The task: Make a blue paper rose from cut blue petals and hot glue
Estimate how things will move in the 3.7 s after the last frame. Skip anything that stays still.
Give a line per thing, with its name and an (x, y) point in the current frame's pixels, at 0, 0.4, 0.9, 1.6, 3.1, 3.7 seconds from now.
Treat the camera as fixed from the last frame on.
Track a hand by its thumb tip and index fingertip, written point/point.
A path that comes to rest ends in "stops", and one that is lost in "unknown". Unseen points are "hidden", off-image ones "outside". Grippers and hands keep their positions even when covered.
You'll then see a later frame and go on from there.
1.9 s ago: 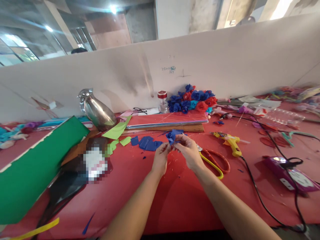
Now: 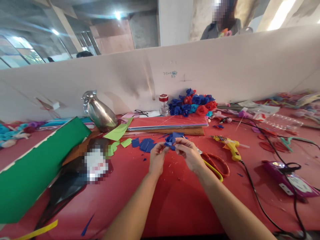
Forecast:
blue paper rose: (170, 141) (171, 141) (171, 143) (101, 116) (170, 137) (171, 138)
left hand: (171, 147)/(169, 146) (170, 148)/(169, 146) (171, 149)/(171, 148) (120, 121)/(116, 125) (170, 143)/(171, 144) (170, 148)/(172, 143)

